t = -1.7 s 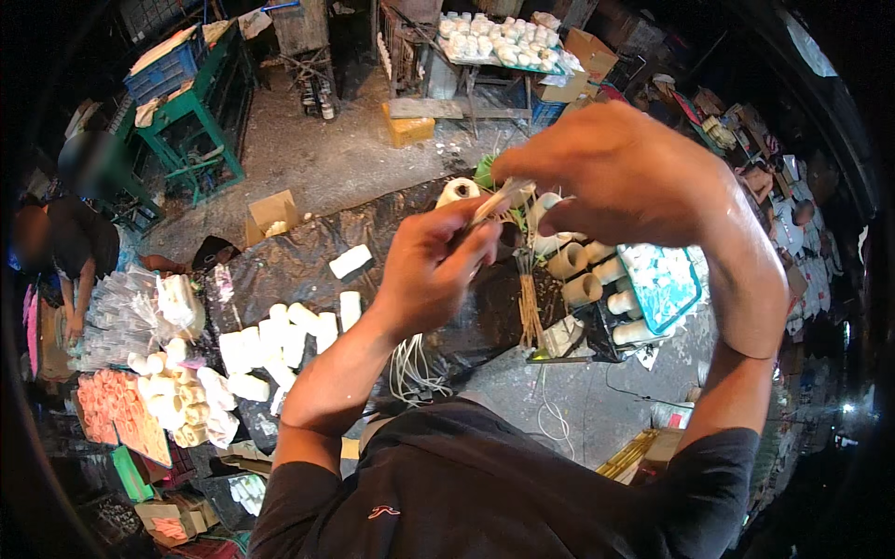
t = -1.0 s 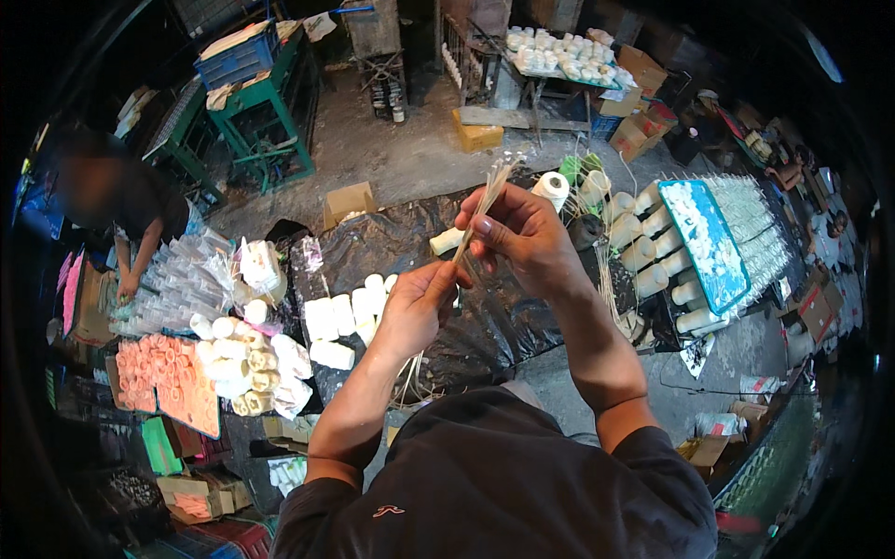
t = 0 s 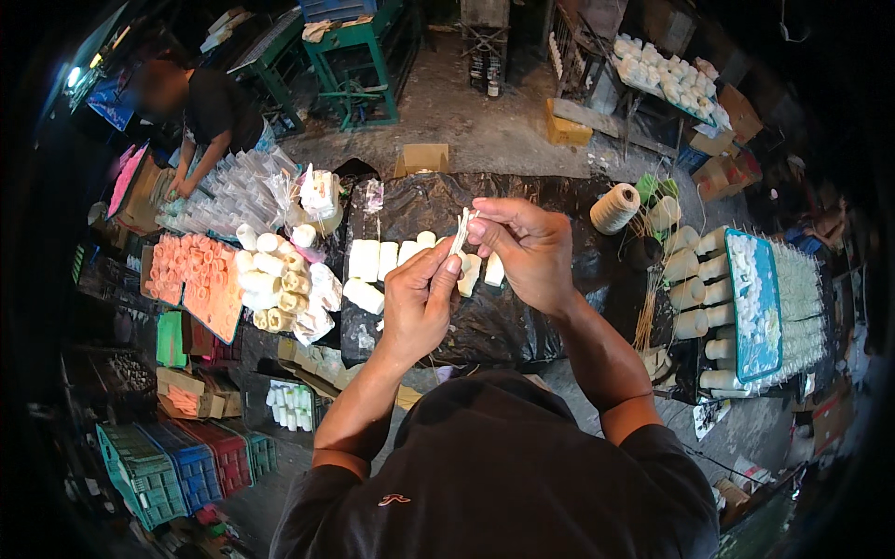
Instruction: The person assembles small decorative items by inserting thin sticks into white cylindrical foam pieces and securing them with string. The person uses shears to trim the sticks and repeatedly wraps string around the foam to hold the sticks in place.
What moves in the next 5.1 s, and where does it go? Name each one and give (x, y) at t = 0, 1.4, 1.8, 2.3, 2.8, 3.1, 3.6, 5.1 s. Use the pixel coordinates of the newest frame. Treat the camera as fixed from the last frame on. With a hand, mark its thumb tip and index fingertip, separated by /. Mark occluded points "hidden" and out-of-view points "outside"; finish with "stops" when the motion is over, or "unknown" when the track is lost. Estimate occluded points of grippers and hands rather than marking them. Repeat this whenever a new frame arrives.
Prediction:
bundle of thin pale sticks: (459, 245) (475, 323) (465, 320) (464, 315) (462, 320) (467, 318) (464, 317) (455, 329)
white foam cylinder: (495, 268) (495, 268) (497, 279) (493, 284) (495, 293) stops
dark round cup: (642, 254) (642, 254) (642, 254) (642, 254) (638, 262) (618, 294) (638, 270) (638, 270)
left hand: (455, 258)/(462, 237) (463, 349)/(466, 349) (455, 346)/(459, 349) (452, 335)/(452, 339) (449, 335)/(447, 343) (452, 334)/(446, 337) (452, 333)/(439, 340) (443, 347)/(433, 356)
right hand: (476, 226)/(472, 197) (507, 286)/(507, 237) (502, 287)/(512, 263) (504, 294)/(512, 276) (632, 274)/(636, 280) (612, 304)/(618, 310) (636, 303)/(659, 299) (665, 229)/(669, 228)

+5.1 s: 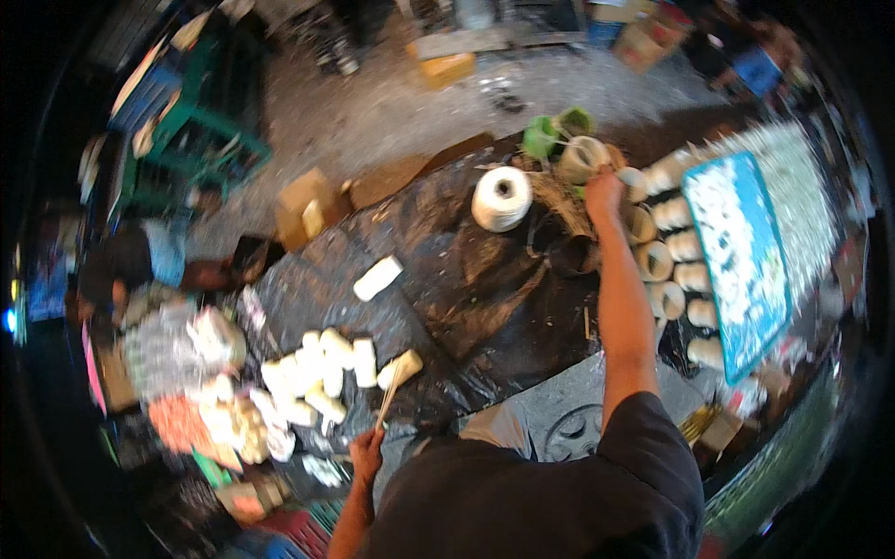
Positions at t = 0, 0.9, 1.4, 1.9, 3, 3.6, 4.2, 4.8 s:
bundle of thin pale sticks: (386, 402) (389, 418) (351, 445) (339, 454) (349, 442) (348, 437) (360, 448) (339, 445)
left hand: (380, 431)/(378, 436) (388, 428)/(383, 421) (354, 457)/(355, 451) (345, 458)/(348, 452) (352, 447)/(355, 444) (348, 445)/(353, 440) (356, 450)/(361, 447) (336, 451)/(339, 448)
right hand: (597, 175)/(603, 169) (398, 416)/(395, 413) (351, 443)/(353, 438) (329, 454)/(330, 445) (345, 447)/(350, 440) (350, 443)/(355, 436) (365, 449)/(369, 442) (345, 446)/(339, 427)

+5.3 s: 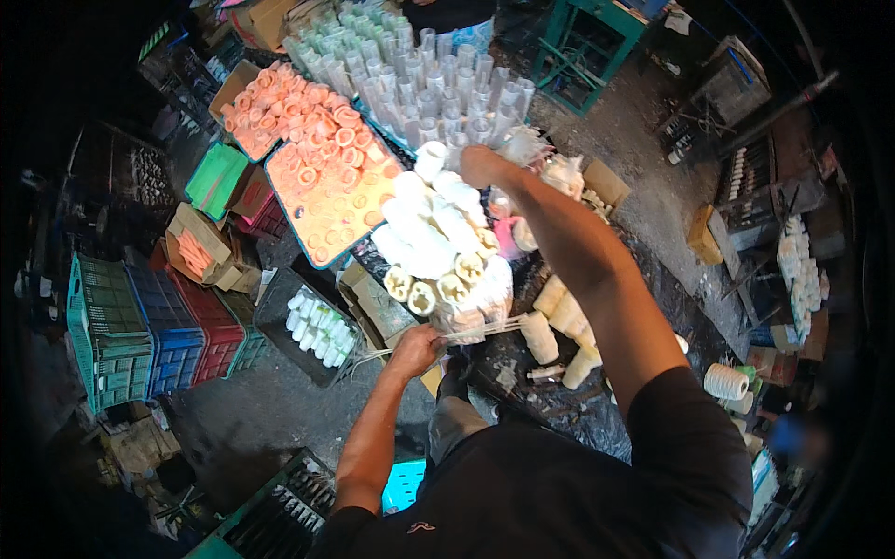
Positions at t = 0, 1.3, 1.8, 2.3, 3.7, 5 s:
bundle of thin pale sticks: (454, 335) (468, 329) (459, 325) (467, 330) (411, 286) (583, 372)
blue-handled shears: hidden hidden hidden hidden (744, 212) (588, 392)
left hand: (443, 340)/(443, 336) (440, 333)/(444, 329) (436, 332)/(444, 330) (444, 331)/(444, 326) (411, 311)/(406, 305) (564, 387)/(555, 388)
right hand: (473, 175)/(472, 175) (480, 190)/(481, 185) (489, 186)/(491, 183) (470, 135)/(480, 139) (726, 198)/(717, 204) (580, 386)/(581, 381)

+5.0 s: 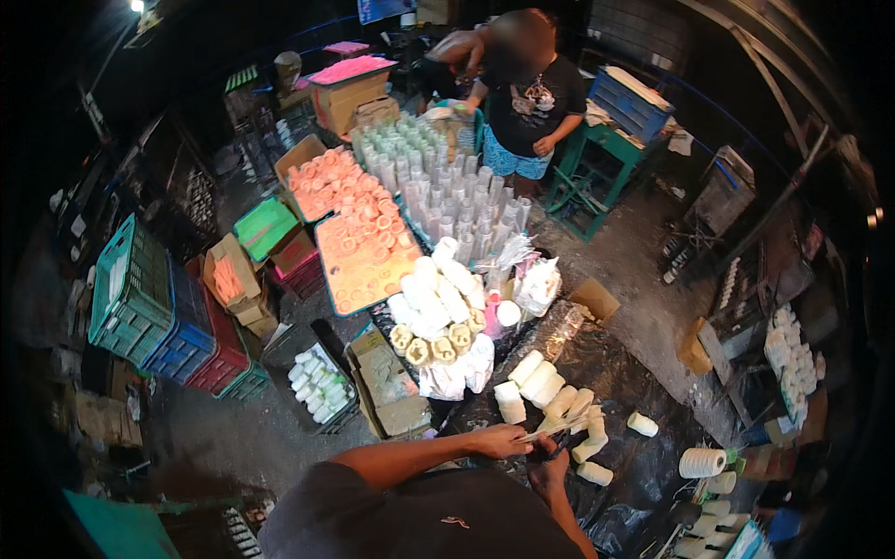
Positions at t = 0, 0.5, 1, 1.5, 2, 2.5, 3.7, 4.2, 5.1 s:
bundle of thin pale sticks: (545, 432) (559, 454) (443, 389) (439, 400) (489, 410) (516, 423) (531, 448) (541, 478) (560, 475)
blue-handled shears: (547, 444) (560, 461) (550, 260) (499, 190) (543, 483) (547, 475) (521, 500) (521, 510) (519, 515)
left hand: (526, 442)/(519, 445) (535, 466)/(528, 472) (438, 404)/(444, 407) (435, 418)/(439, 418) (474, 420)/(475, 424) (495, 430)/(493, 434) (504, 450)/(500, 456) (522, 475)/(518, 477) (546, 472)/(541, 474)
right hand: (540, 437)/(541, 435) (555, 453)/(555, 453) (521, 287)/(534, 289) (506, 222)/(530, 223) (529, 489)/(539, 485) (540, 476)/(532, 482) (527, 501)/(526, 506) (515, 514)/(506, 518) (512, 516)/(505, 521)

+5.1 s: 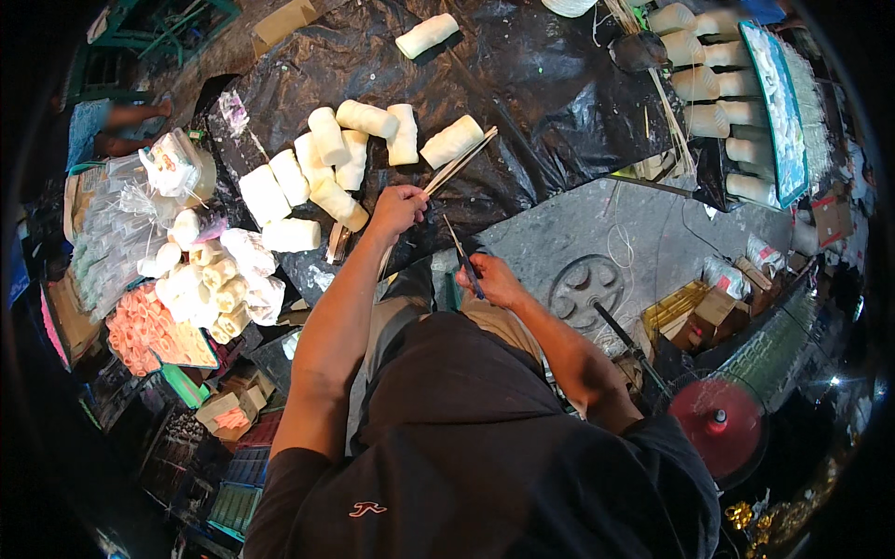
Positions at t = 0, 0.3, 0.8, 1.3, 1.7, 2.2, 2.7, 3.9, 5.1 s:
bundle of thin pale sticks: (443, 175) (443, 176) (443, 179) (439, 191) (439, 195) (440, 195) (441, 198) (409, 260) (451, 233)
blue-handled shears: (464, 260) (461, 241) (440, 234) (429, 258) (429, 256) (431, 258) (431, 258) (450, 257) (514, 177)
left hand: (426, 195)/(428, 199) (426, 196)/(427, 198) (423, 202)/(424, 198) (415, 218)/(417, 215) (418, 222)/(418, 216) (419, 221)/(420, 216) (420, 224)/(421, 219) (403, 261)/(405, 242) (426, 259)/(427, 254)
right hand: (456, 276)/(467, 276) (451, 249)/(462, 261) (429, 241)/(436, 255) (417, 258)/(423, 272) (420, 254)/(424, 271) (421, 255)/(422, 270) (422, 256)/(424, 275) (420, 281)/(427, 269) (491, 197)/(498, 193)

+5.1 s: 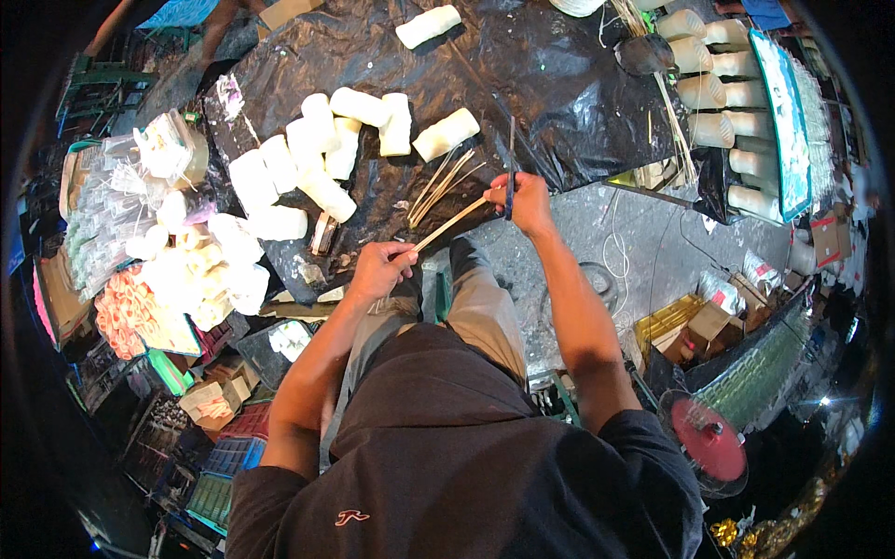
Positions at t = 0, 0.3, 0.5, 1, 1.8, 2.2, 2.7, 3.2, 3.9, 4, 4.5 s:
bundle of thin pale sticks: (442, 229) (437, 214) (436, 215) (430, 213) (431, 210) (432, 212) (431, 214) (428, 215) (425, 217) (422, 217) (388, 270)
blue-handled shears: (510, 175) (522, 165) (512, 229) (434, 276) (417, 271) (419, 270) (419, 270) (417, 267) (415, 263) (413, 261) (414, 256)
left hand: (414, 254)/(416, 250) (417, 236)/(419, 238) (416, 236)/(418, 236) (409, 237)/(413, 235) (407, 233)/(409, 227) (407, 235)/(410, 228) (406, 241)/(410, 230) (403, 241)/(407, 230) (401, 239)/(406, 229) (396, 238)/(400, 229) (382, 275)/(385, 249)
right hand: (485, 194)/(493, 190) (495, 184)/(523, 194) (493, 245)/(519, 252) (423, 287)/(433, 299) (405, 272)/(412, 288) (406, 271)/(413, 284) (403, 269)/(413, 282) (404, 269)/(413, 280) (403, 266)/(412, 280) (400, 267)/(410, 278) (391, 277)/(397, 266)

